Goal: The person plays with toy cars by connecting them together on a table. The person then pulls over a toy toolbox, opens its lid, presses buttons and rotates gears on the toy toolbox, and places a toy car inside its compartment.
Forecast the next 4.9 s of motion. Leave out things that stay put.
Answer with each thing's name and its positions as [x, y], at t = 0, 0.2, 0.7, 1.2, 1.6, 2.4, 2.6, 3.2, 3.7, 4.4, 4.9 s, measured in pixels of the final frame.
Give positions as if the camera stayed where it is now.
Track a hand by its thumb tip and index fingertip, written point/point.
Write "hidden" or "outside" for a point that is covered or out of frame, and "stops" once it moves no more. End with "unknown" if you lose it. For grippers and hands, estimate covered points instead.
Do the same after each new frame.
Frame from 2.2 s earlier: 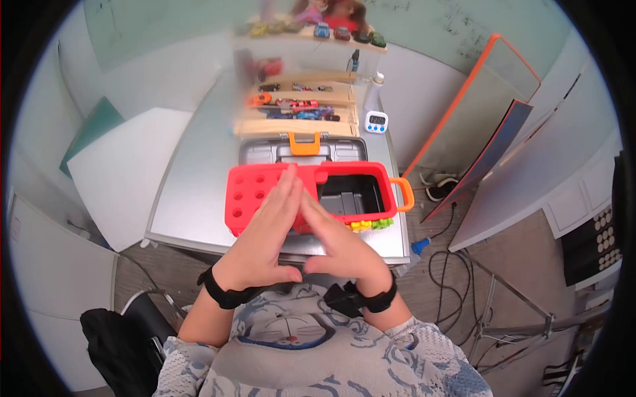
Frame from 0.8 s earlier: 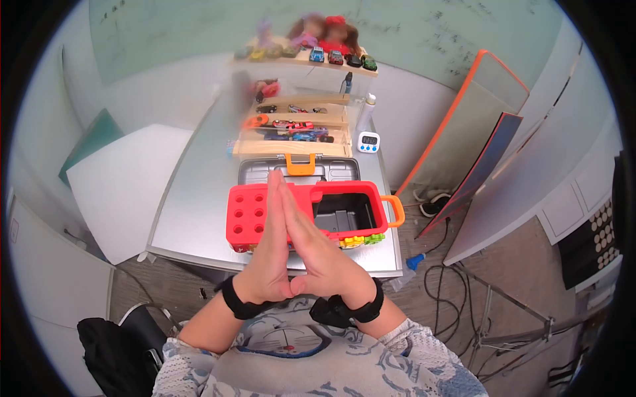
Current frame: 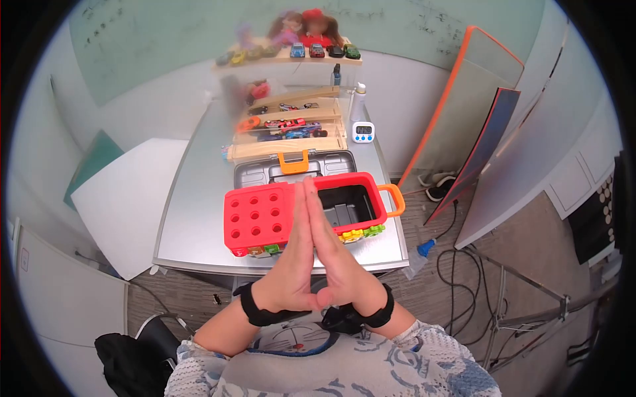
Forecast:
left hand: [326, 307]/[297, 185] [349, 310]/[320, 181] [248, 294]/[186, 197] [300, 322]/[262, 204] [331, 304]/[296, 168] [263, 292]/[209, 188] [267, 257]/[232, 191] [274, 234]/[250, 190] [278, 251]/[258, 203] [272, 251]/[259, 205] [271, 252]/[259, 205]
right hand: [313, 321]/[305, 186] [329, 321]/[321, 176] [329, 274]/[353, 160] [273, 293]/[269, 193] [353, 265]/[364, 164] [286, 268]/[323, 166] [255, 317]/[240, 210] [297, 234]/[312, 178] [305, 227]/[317, 205] [301, 245]/[315, 211] [300, 244]/[315, 211]

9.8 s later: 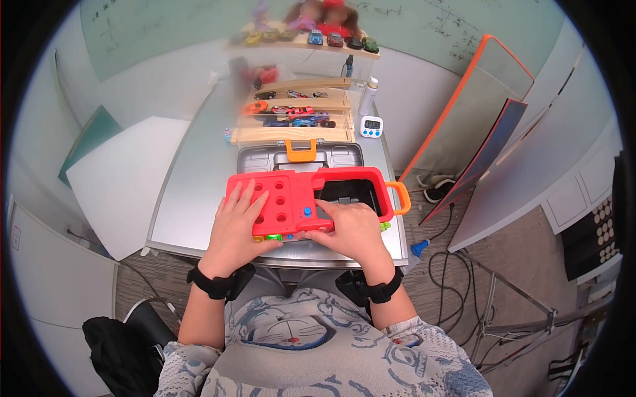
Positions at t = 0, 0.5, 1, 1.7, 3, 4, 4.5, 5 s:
left hand: [273, 246]/[264, 192] [273, 246]/[264, 192] [275, 247]/[264, 192] [267, 230]/[233, 133] [296, 261]/[276, 167] [311, 268]/[267, 166] [303, 299]/[266, 175] [305, 256]/[277, 156]
right hand: [305, 236]/[320, 203] [305, 236]/[320, 203] [306, 236]/[322, 202] [368, 219]/[411, 142] [279, 269]/[288, 169] [307, 239]/[338, 145] [271, 294]/[272, 172] [353, 253]/[352, 151]

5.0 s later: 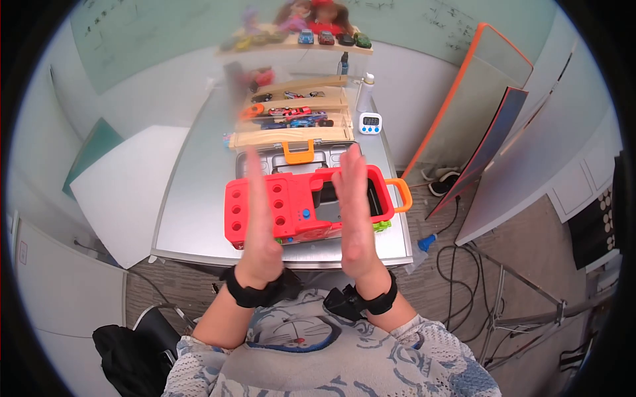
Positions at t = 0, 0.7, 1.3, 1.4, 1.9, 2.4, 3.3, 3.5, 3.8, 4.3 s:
right hand: [344, 258]/[344, 151] [286, 258]/[328, 154] [273, 292]/[265, 185] [292, 262]/[289, 173] [316, 303]/[323, 177] [313, 243]/[348, 151] [294, 255]/[321, 161] [294, 277]/[307, 176] [302, 266]/[317, 173] [268, 306]/[262, 192]

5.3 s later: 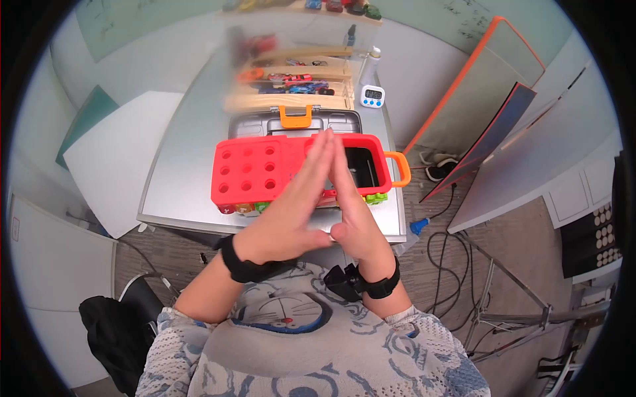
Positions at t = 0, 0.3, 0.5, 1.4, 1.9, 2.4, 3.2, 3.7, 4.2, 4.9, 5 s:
left hand: [346, 248]/[327, 140] [301, 252]/[255, 132] [296, 287]/[255, 142] [360, 283]/[351, 134] [307, 235]/[273, 130] [287, 242]/[272, 146] [335, 249]/[317, 136] [288, 241]/[252, 130] [268, 229]/[257, 141] [343, 258]/[316, 130] [320, 251]/[308, 137]
right hand: [309, 231]/[338, 132] [283, 276]/[299, 131] [265, 294]/[264, 139] [305, 250]/[345, 131] [269, 252]/[305, 123] [264, 260]/[277, 147] [301, 237]/[326, 132] [261, 255]/[286, 132] [282, 226]/[286, 146] [304, 235]/[321, 122] [321, 239]/[320, 129]

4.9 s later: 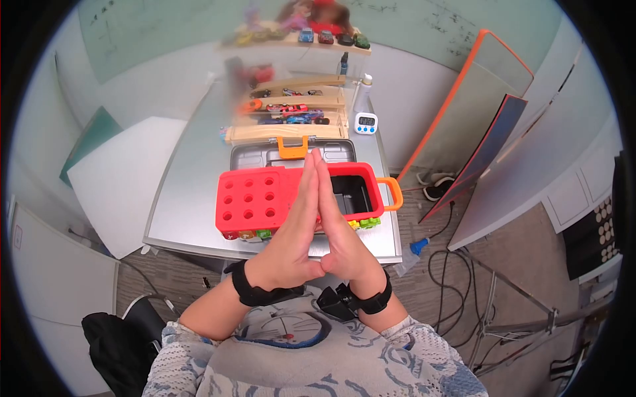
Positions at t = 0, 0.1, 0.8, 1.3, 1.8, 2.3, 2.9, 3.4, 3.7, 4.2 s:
left hand: [335, 276]/[309, 163] [314, 270]/[302, 170] [282, 241]/[265, 171] [256, 242]/[253, 188] [239, 243]/[253, 199] unknown
right hand: [301, 257]/[313, 156] [315, 260]/[313, 162] [291, 226]/[306, 166] [302, 233]/[310, 199] stops

